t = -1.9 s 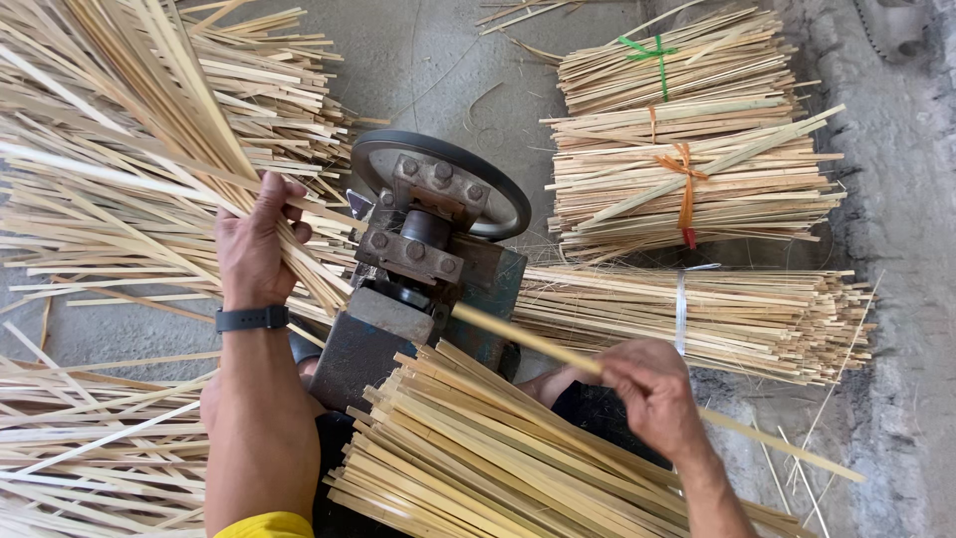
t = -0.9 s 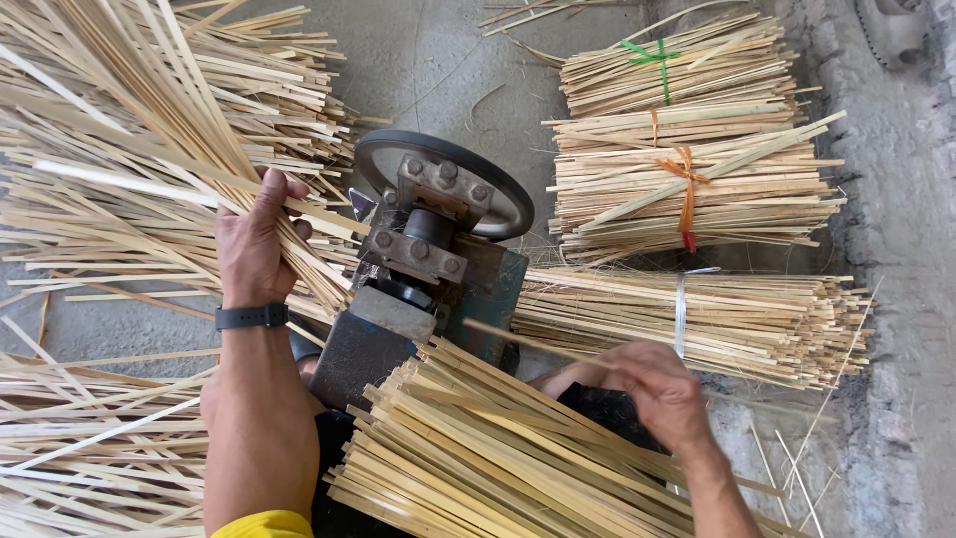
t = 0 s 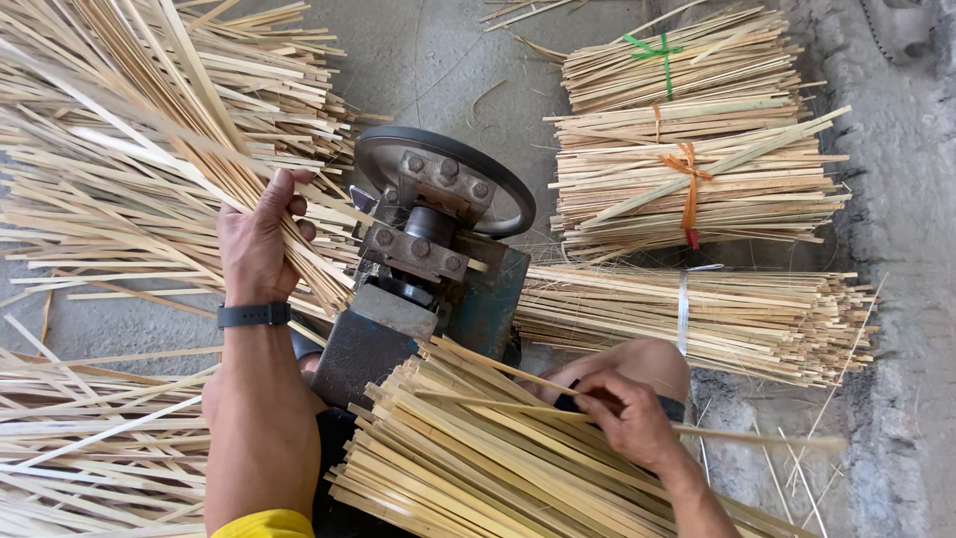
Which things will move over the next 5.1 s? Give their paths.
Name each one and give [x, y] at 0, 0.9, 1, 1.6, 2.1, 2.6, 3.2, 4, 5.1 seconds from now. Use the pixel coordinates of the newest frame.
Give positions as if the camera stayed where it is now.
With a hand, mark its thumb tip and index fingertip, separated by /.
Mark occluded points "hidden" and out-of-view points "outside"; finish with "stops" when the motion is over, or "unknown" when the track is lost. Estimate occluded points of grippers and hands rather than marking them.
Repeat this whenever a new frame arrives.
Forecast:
loose bunch of thin pale bamboo strips: [179, 117] [200, 111] [206, 109] [112, 143] [186, 114] [198, 107] [135, 130] [213, 115] [183, 112]
left hand: [281, 172]/[278, 173] [298, 175]/[286, 177] [301, 176]/[294, 176] [213, 169]/[220, 188] [295, 186]/[267, 168] [294, 173]/[284, 167] [225, 167]/[237, 191] [297, 174]/[286, 170] [288, 180]/[269, 175]
right hand: [583, 406]/[580, 404] [571, 378]/[570, 365] [594, 379]/[590, 368] [696, 357]/[693, 356] [659, 355]/[656, 344] [588, 407]/[584, 402] [619, 354]/[620, 343] [604, 399]/[595, 387] [572, 385]/[569, 372]

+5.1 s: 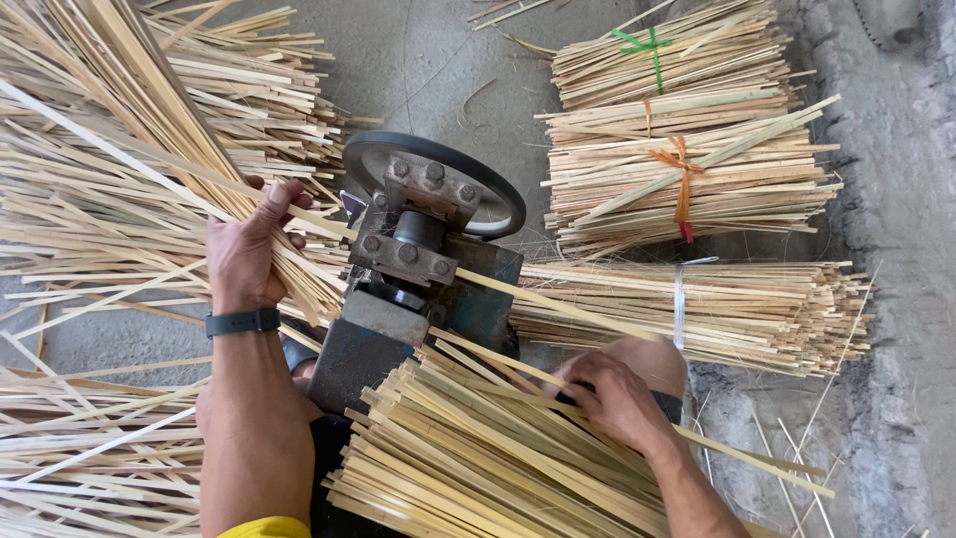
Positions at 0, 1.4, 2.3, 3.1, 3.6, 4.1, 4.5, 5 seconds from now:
loose bunch of thin pale bamboo strips: [167, 120] [174, 120] [169, 120] [125, 147] [166, 129] [169, 123] [124, 147] [175, 120]
left hand: [275, 186]/[257, 181] [281, 183]/[267, 175] [284, 184]/[276, 180] [209, 171]/[232, 189] [286, 189]/[286, 187] [268, 181]/[262, 175] [233, 181]/[228, 182] [288, 182]/[290, 182]
right hand: [568, 384]/[564, 370] [592, 410]/[591, 401] [561, 414]/[559, 403] [611, 356]/[603, 353] [550, 381]/[550, 352] [604, 398]/[600, 391] [601, 340]/[593, 326] [593, 412]/[586, 405]

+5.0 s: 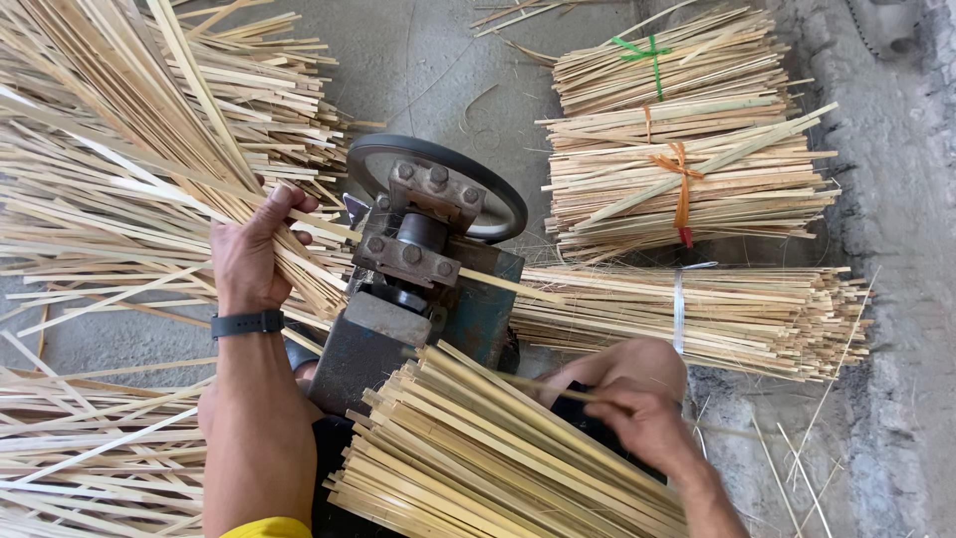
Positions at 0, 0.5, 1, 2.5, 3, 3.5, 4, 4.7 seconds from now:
loose bunch of thin pale bamboo strips: [172, 127] [127, 147] [173, 131] [74, 152] outside outside stops
untied bundle of yellowish bamboo strips: [508, 463] [508, 463] [508, 463] [455, 456] [471, 439] [475, 427] [456, 460] [486, 464]
left hand: [284, 187]/[286, 188] [219, 180]/[231, 198] [286, 185]/[285, 179] [230, 200]/[246, 209] outside outside outside [328, 329]/[305, 304]
right hand: [590, 413]/[583, 405] [610, 344]/[612, 326] [596, 399]/[590, 387] [523, 429]/[526, 409] [525, 403]/[530, 381] [533, 393]/[535, 379] [511, 419]/[500, 402] [540, 347]/[537, 339]

